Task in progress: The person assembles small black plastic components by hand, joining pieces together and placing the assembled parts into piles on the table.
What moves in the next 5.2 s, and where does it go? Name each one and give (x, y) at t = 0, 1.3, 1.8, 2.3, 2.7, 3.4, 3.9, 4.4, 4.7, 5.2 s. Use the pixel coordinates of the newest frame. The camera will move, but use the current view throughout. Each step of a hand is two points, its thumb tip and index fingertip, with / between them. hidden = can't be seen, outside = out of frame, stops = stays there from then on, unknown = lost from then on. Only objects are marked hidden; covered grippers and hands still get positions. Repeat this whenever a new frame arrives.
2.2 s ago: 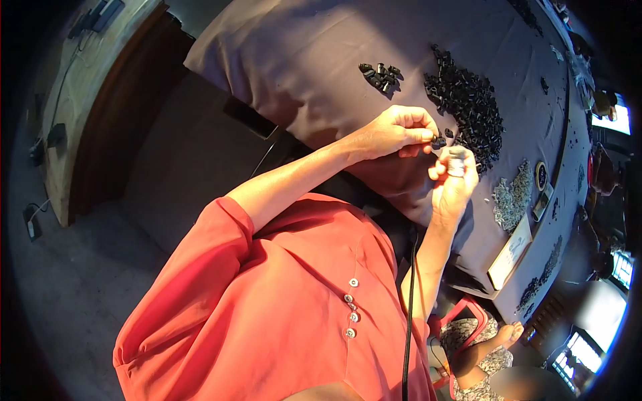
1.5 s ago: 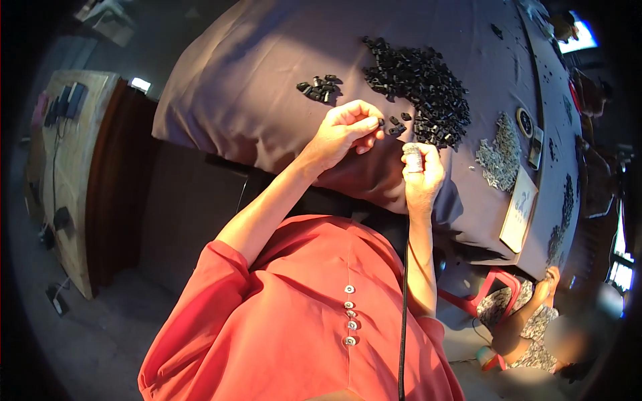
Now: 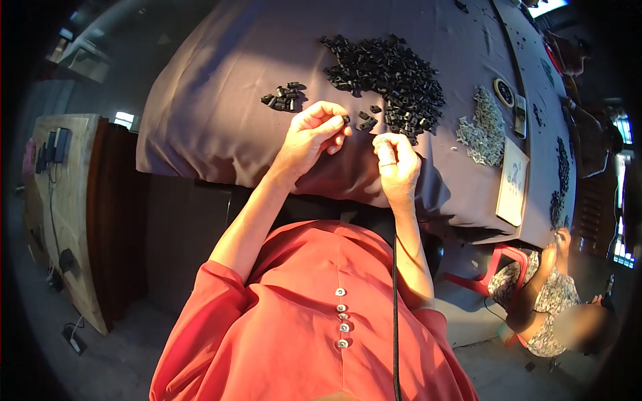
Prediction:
right hand: (382, 140)/(381, 139) (379, 142)/(380, 142) (378, 143)/(379, 143) (378, 142)/(380, 140) (380, 142)/(381, 140) (378, 143)/(379, 142) (393, 159)/(393, 157) (455, 150)/(457, 143) stops

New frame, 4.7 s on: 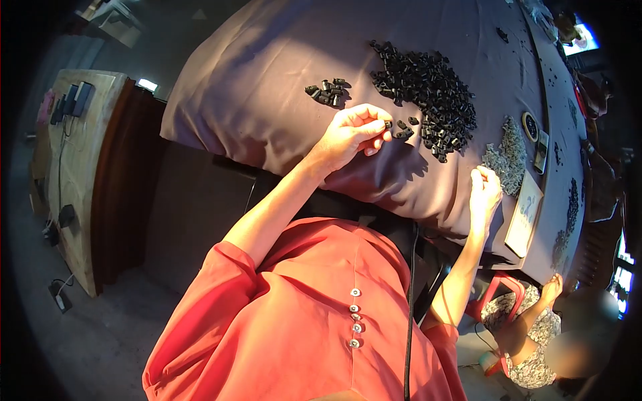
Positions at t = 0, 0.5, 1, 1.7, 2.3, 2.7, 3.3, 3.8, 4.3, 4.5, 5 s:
small black plastic insert: hidden hidden hidden (399, 93) (423, 153) (422, 166) (426, 167) (429, 169) (397, 133) stops
tiny metal spring: (476, 169) (475, 167) (412, 116) hidden hidden hidden hidden hidden hidden hidden hidden
right hand: (477, 172)/(480, 169) (476, 171)/(478, 168) (419, 124)/(419, 119) (404, 101)/(403, 91) (424, 154)/(418, 146) (431, 168)/(423, 159) (441, 174)/(433, 166) (437, 173)/(432, 164) (403, 137)/(400, 131) (401, 135)/(397, 130) (401, 139)/(398, 135)

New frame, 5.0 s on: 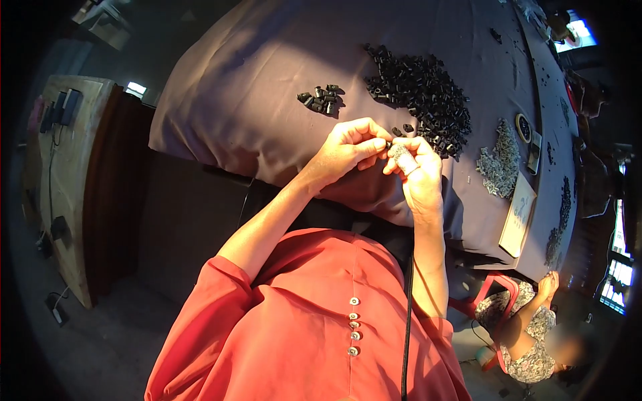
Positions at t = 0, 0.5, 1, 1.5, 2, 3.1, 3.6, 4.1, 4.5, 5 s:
small black plastic housing: (387, 144) (390, 156) hidden hidden hidden (339, 93) (332, 97) stops
tiny metal spring: (468, 180) (468, 180) (468, 180) (468, 180) (468, 180) hidden hidden hidden (464, 180) (454, 172)
left hand: (385, 142)/(390, 141) (388, 154)/(393, 154) (387, 159)/(389, 162) (388, 161)/(388, 166) (386, 152)/(391, 142) (388, 166)/(391, 166) (392, 161)/(391, 163) (397, 164)/(397, 163) (362, 123)/(363, 119) (390, 133)/(391, 131)
right hand: (397, 149)/(394, 144) (393, 159)/(396, 156) (397, 162)/(399, 165) (389, 166)/(397, 169) (380, 162)/(383, 146) (333, 99)/(335, 79) (465, 178)/(469, 171) (470, 181)/(472, 180) (468, 184)/(470, 183) (459, 172)/(459, 171)

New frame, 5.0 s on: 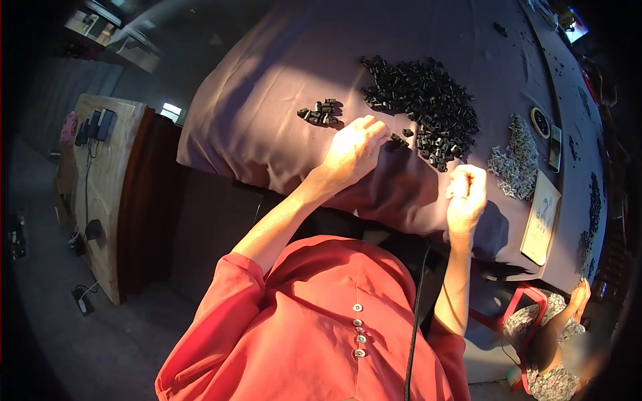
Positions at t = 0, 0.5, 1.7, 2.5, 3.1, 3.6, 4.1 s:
small black plastic housing: hidden (406, 113) (369, 144) (370, 146) (372, 157) stops
tiny metal spring: (454, 171) (435, 170) (358, 138) (355, 145) hidden hidden hidden
left hand: (384, 139)/(384, 136) (408, 137)/(407, 131) (366, 146)/(373, 132) (364, 143)/(370, 143) (366, 152)/(370, 152) stops
right hand: (460, 171)/(460, 170) (436, 176)/(439, 172) (379, 149)/(380, 140) (373, 155)/(378, 143) (406, 162)/(409, 153) (385, 136)/(387, 129) (408, 126)/(406, 116)

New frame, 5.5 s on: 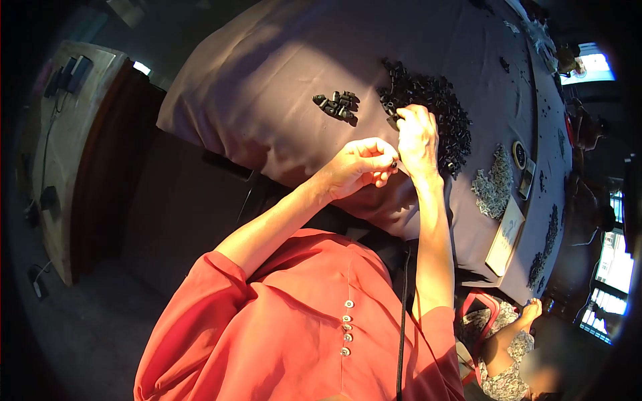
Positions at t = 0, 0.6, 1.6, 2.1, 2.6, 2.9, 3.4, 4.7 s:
small black plastic housing: (394, 164) (395, 164) (395, 163) (398, 168) (400, 182) hidden hidden (350, 97)
small black plastic insert: hidden (415, 136) (403, 166) (401, 170) hidden hidden hidden hidden
left hand: (388, 157)/(392, 158) (390, 158)/(394, 159) (392, 160)/(394, 160) (396, 169)/(397, 168) (398, 186)/(399, 187) (398, 192)/(394, 194) (399, 194)/(397, 195) (397, 179)/(397, 185)
right hand: (405, 122)/(402, 110) (421, 138)/(423, 128) (408, 173)/(407, 164) (402, 175)/(405, 171) (403, 188)/(407, 187) (401, 195)/(407, 191) (396, 192)/(405, 191) (354, 106)/(351, 86)

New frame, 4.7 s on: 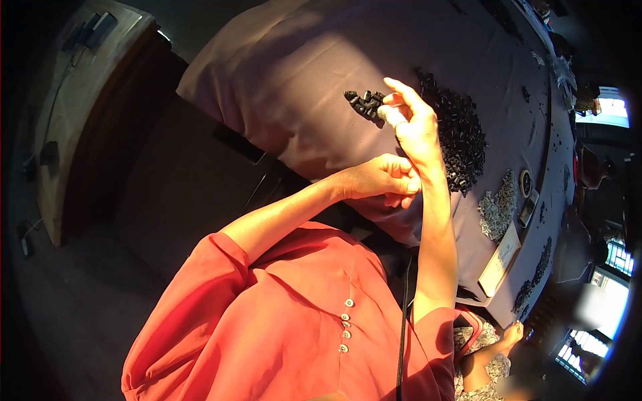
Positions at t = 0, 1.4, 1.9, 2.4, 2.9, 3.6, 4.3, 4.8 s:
small black plastic housing: (400, 140) (400, 140) (400, 140) (400, 140) hidden hidden hidden (415, 157)
left hand: (417, 188)/(416, 194) (417, 176)/(419, 177) (418, 181)/(420, 184) (417, 195)/(419, 193) (400, 145)/(403, 136) (418, 160)/(423, 152) (417, 160)/(423, 153) (420, 159)/(422, 160)
right hand: (387, 109)/(387, 89) (483, 208)/(485, 205) (477, 207)/(477, 204) (427, 192)/(431, 191) stops

